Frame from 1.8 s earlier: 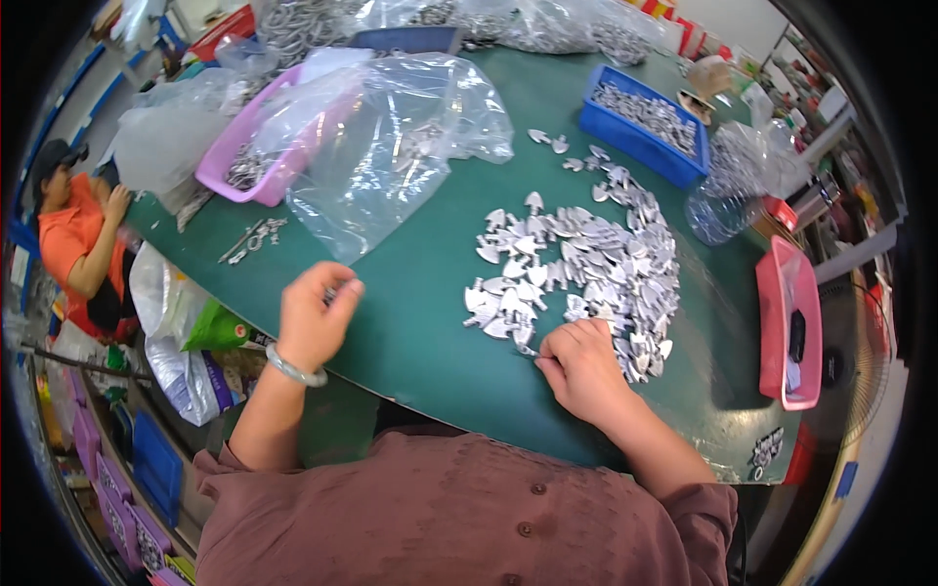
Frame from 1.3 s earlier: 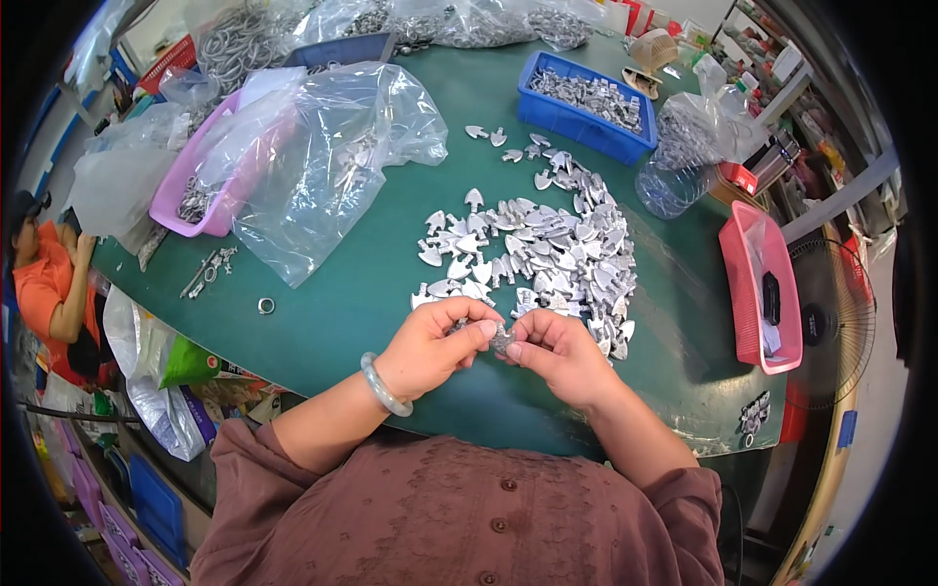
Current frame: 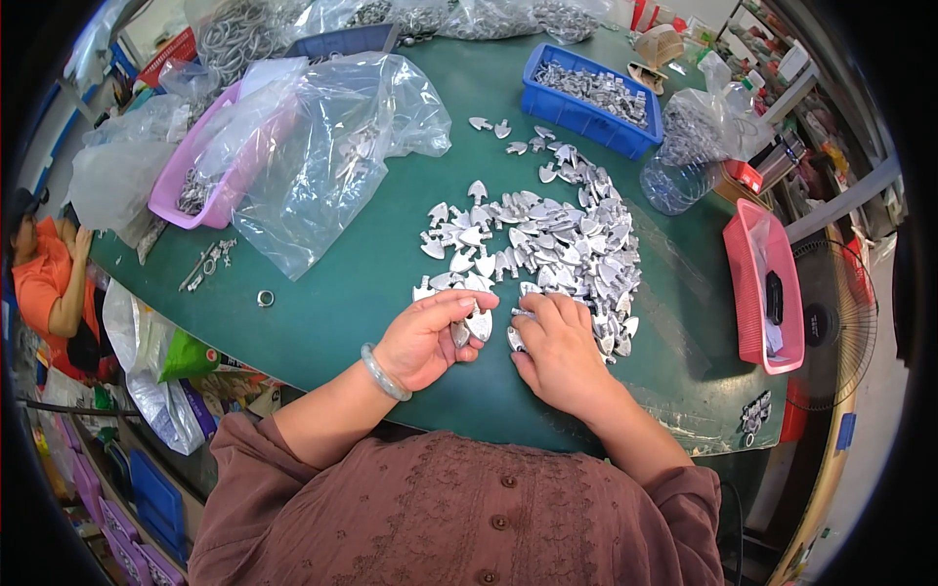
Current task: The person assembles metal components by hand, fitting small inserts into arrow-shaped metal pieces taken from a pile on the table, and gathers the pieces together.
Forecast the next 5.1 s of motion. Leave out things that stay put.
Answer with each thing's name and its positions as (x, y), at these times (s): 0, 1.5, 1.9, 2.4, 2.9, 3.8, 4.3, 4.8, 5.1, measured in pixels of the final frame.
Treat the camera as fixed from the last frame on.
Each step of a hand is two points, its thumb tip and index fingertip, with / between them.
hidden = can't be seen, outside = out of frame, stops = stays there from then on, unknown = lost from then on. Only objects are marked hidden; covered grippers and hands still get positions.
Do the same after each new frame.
bunch of arrow-shaped metal pieces: (469, 327) (475, 351) (476, 357) (480, 347) (466, 351) (465, 346) (454, 350) (470, 369) (470, 358)
arrow-shaped metal piece: (516, 338) (514, 333) (511, 338) (492, 336) hidden hidden hidden hidden hidden
arrow-shaped metal piece: hidden hidden hidden hidden hidden (526, 308) (498, 318) (502, 352) (496, 339)
left hand: (465, 302)/(489, 301) (481, 317)/(502, 325) (495, 333)/(501, 334) (483, 327)/(493, 328) (482, 330)/(487, 325) (486, 318)/(493, 319) (469, 319)/(476, 322) (489, 333)/(503, 338) (485, 333)/(493, 331)
right hand: (524, 356)/(522, 325) (524, 350)/(515, 316) (522, 350)/(519, 300) (545, 327)/(539, 300) (539, 332)/(544, 318) (539, 327)/(536, 307) (526, 326)/(519, 315) (530, 351)/(525, 340) (550, 315)/(549, 302)

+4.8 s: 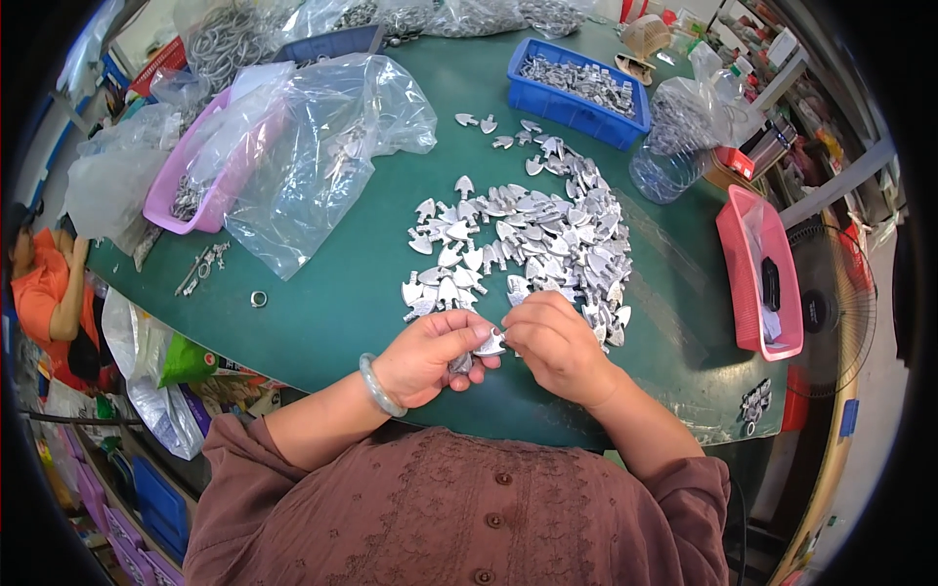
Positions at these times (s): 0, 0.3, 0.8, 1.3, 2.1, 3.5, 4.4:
bunch of arrow-shaped metal pieces: (460, 362) (460, 351) (456, 346) (466, 343) (453, 340) (471, 358) (321, 309)
arrow-shaped metal piece: hidden hidden (510, 295) (492, 315) hidden hidden hidden
left hand: (477, 325)/(492, 330) (474, 325)/(482, 324) (467, 326)/(478, 317) (477, 307)/(492, 304) (455, 302)/(474, 312) (480, 323)/(498, 330) (310, 295)/(331, 271)
right hand: (519, 342)/(513, 331) (540, 305)/(538, 293) (519, 307)/(528, 293) (515, 336)/(510, 320) (523, 296)/(524, 286) (516, 342)/(521, 299) (518, 323)/(511, 301)

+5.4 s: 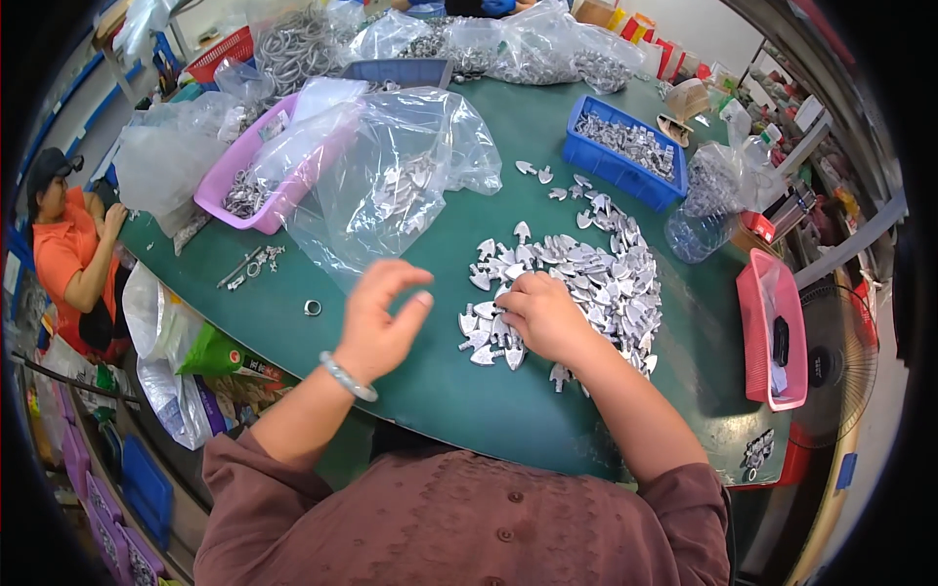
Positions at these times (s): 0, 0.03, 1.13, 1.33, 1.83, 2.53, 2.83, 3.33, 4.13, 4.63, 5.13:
bunch of arrow-shaped metal pieces: hidden hidden (482, 335) (469, 333) (442, 329) (457, 342) (475, 352) (462, 334) (467, 340) (491, 355) (470, 354)
arrow-shaped metal piece: hidden hidden hidden hidden (502, 324) (497, 349) (490, 349) hidden hidden hidden hidden
left hand: (411, 290)/(411, 262) (429, 305)/(430, 280) (474, 330)/(485, 320) (465, 324)/(482, 318) (467, 322)/(480, 319) (482, 343)/(500, 332) (475, 330)/(499, 330) (478, 338)/(487, 328) (491, 334)/(501, 337) (487, 345)/(506, 341) (473, 344)/(489, 334)
right hand: (511, 313)/(506, 304) (509, 313)/(505, 305) (509, 343)/(507, 320) (506, 346)/(506, 321) (522, 330)/(516, 321) (519, 345)/(511, 323) (531, 334)/(522, 307) (519, 373)/(535, 352) (520, 374)/(524, 361) (529, 360)/(533, 342) (523, 355)/(530, 340)

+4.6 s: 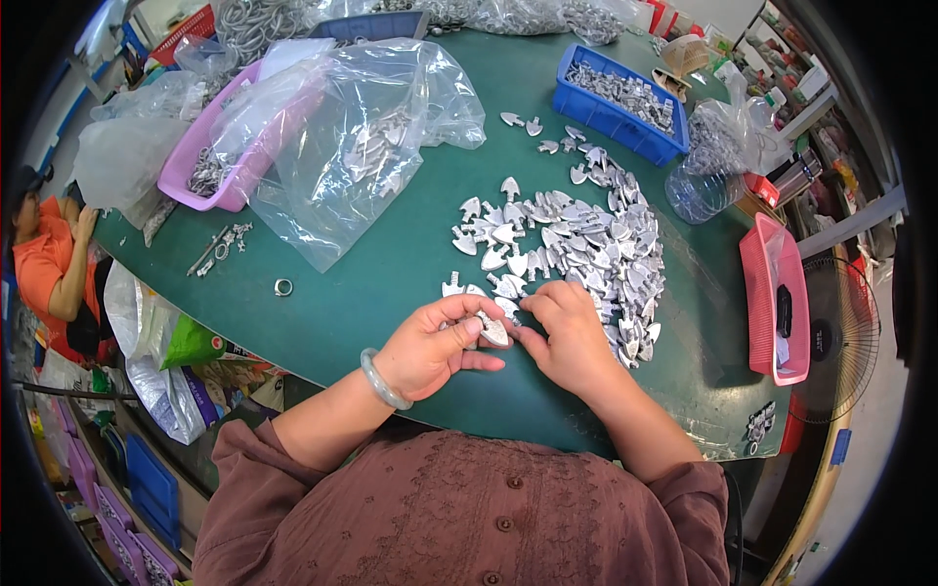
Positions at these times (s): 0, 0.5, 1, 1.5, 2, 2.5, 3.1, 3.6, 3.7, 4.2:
bunch of arrow-shaped metal pieces: (481, 330) (457, 328) (463, 354) (470, 354) (472, 339) (459, 338) (466, 345) (474, 332) (477, 328) (470, 334)
arrow-shaped metal piece: (507, 308) (507, 309) (500, 332) (504, 337) (483, 325) hidden hidden hidden hidden hidden
arrow-shaped metal piece: hidden hidden (503, 289) (503, 289) (503, 289) (501, 290) (503, 316) (501, 327) (503, 333) (480, 330)
left hand: (476, 319)/(497, 313) (461, 317)/(479, 305) (481, 330)/(490, 327) (483, 329)/(497, 329) (472, 320)/(487, 326) (466, 325)/(477, 314) (484, 307)/(495, 305) (489, 317)/(502, 310) (493, 325)/(505, 309) (472, 325)/(485, 311)
right hand: (523, 331)/(528, 311) (517, 325)/(523, 309) (521, 334)/(519, 324) (524, 330)/(520, 304) (533, 312)/(528, 295) (513, 300)/(516, 284) (514, 321)/(507, 315) (515, 336)/(507, 325) (517, 340)/(511, 327) (536, 305)/(537, 292)

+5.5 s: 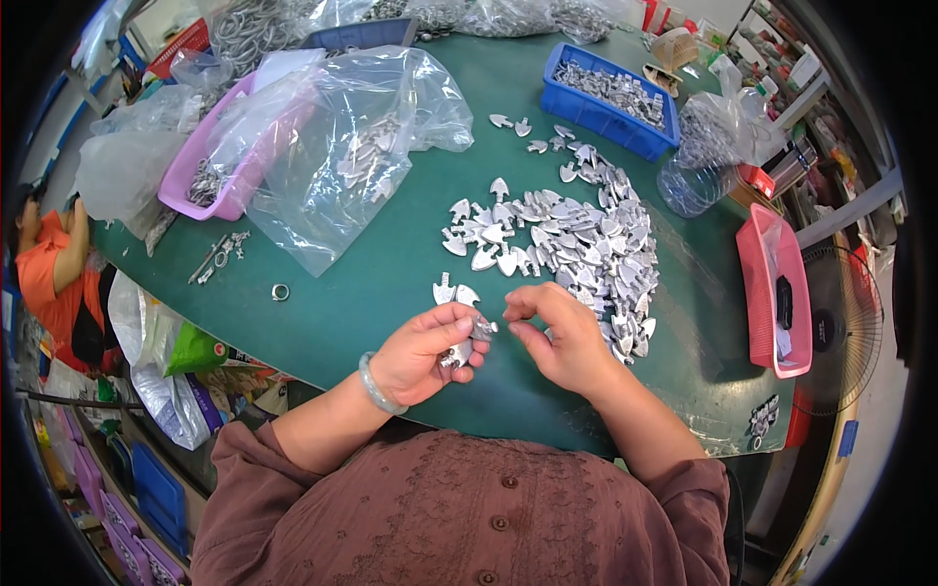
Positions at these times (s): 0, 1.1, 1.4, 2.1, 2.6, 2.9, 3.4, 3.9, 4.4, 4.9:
bunch of arrow-shaped metal pieces: (457, 350) (440, 363) (443, 364) (414, 351) (419, 348) (436, 353) (444, 367) (444, 352) (435, 353) (447, 352)
arrow-shaped metal piece: hidden (455, 311) (455, 311) (455, 311) (472, 307) (471, 320) (470, 338) (457, 339) hidden hidden
arrow-shaped metal piece: hidden (466, 297) (466, 297) (466, 297) (473, 298) (479, 324) (486, 321) (493, 319) (488, 319) (481, 326)
left hand: (464, 321)/(477, 323) (450, 322)/(464, 331) (454, 326)/(469, 331) (404, 313)/(419, 329) (419, 315)/(435, 309) (440, 315)/(456, 316) (456, 330)/(472, 329) (452, 347)/(467, 319) (441, 331)/(450, 310) (460, 319)/(464, 312)
right hand: (519, 327)/(514, 301) (503, 338)/(505, 328) (503, 342)/(504, 332) (488, 320)/(489, 307) (504, 306)/(505, 302) (502, 321)/(499, 314) (497, 332)/(490, 324) (515, 320)/(508, 306) (504, 329)/(509, 320) (502, 322)/(489, 321)

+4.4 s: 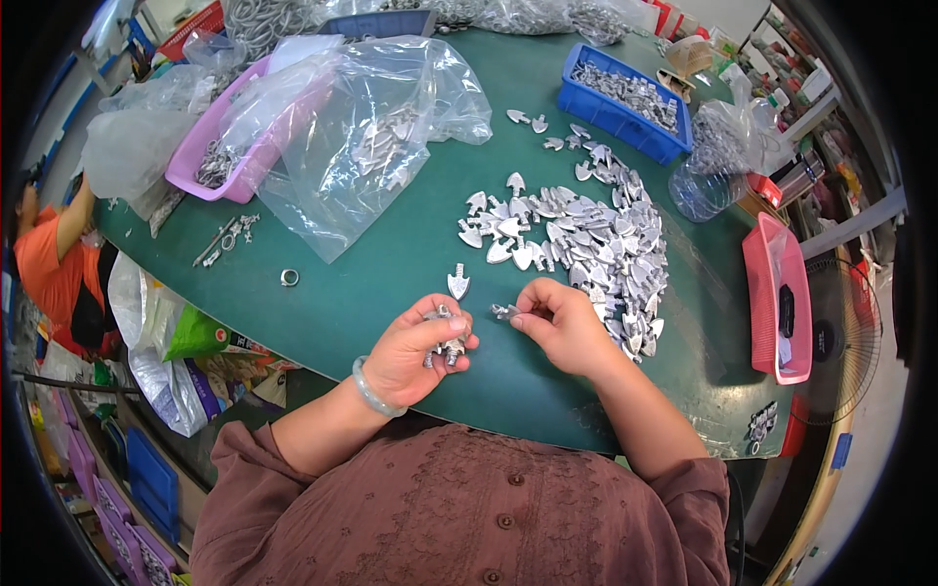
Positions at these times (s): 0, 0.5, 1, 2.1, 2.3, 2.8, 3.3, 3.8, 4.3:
bunch of arrow-shaped metal pieces: (447, 344) (459, 344) (462, 344) (293, 258) (275, 200) (370, 177) stops
arrow-shaped metal piece: (457, 283) (457, 283) (457, 283) (457, 283) (462, 279) (499, 291) (516, 312) (514, 309) (487, 305)
left hand: (456, 322)/(465, 301) (475, 310)/(479, 303) (477, 310)/(482, 302) (282, 237)/(281, 214) (270, 178)/(266, 166) (349, 204)/(337, 168) (496, 301)/(504, 301) (508, 315)/(518, 288) (485, 294)/(496, 292)
right hand: (517, 323)/(522, 314) (517, 315)/(504, 314) (514, 326)/(502, 317) (469, 303)/(478, 282) (468, 297)/(483, 283) (514, 296)/(501, 294) (531, 321)/(507, 313) (524, 329)/(519, 308) (532, 283)/(538, 267)

